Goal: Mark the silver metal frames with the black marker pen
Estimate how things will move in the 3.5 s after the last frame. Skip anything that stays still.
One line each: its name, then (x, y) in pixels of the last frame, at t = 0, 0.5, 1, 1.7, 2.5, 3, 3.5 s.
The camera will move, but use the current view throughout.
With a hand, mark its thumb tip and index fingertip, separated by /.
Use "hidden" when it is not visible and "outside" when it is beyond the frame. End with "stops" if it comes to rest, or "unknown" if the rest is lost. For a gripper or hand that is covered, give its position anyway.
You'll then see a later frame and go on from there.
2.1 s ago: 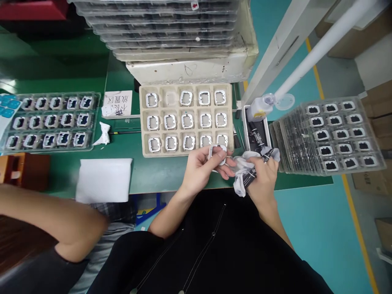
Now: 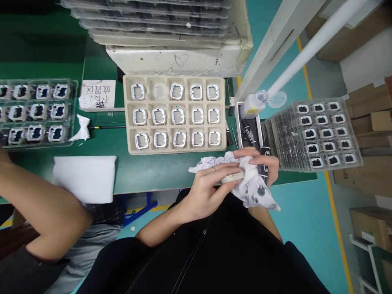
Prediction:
silver metal frame: (232, 177) (229, 171) (221, 158) (225, 160) (222, 155) (224, 156) (221, 160)
stained white cloth: (251, 185) (256, 182) (254, 183) (252, 184) (258, 179) (260, 177) hidden
left hand: (238, 183)/(247, 173) (235, 176)/(242, 171) (230, 158)/(233, 162) (232, 159)/(230, 171) (233, 153)/(233, 161) (237, 155)/(236, 164) (230, 160)/(231, 166)
right hand: (243, 169)/(253, 164) (264, 172)/(262, 164) unknown

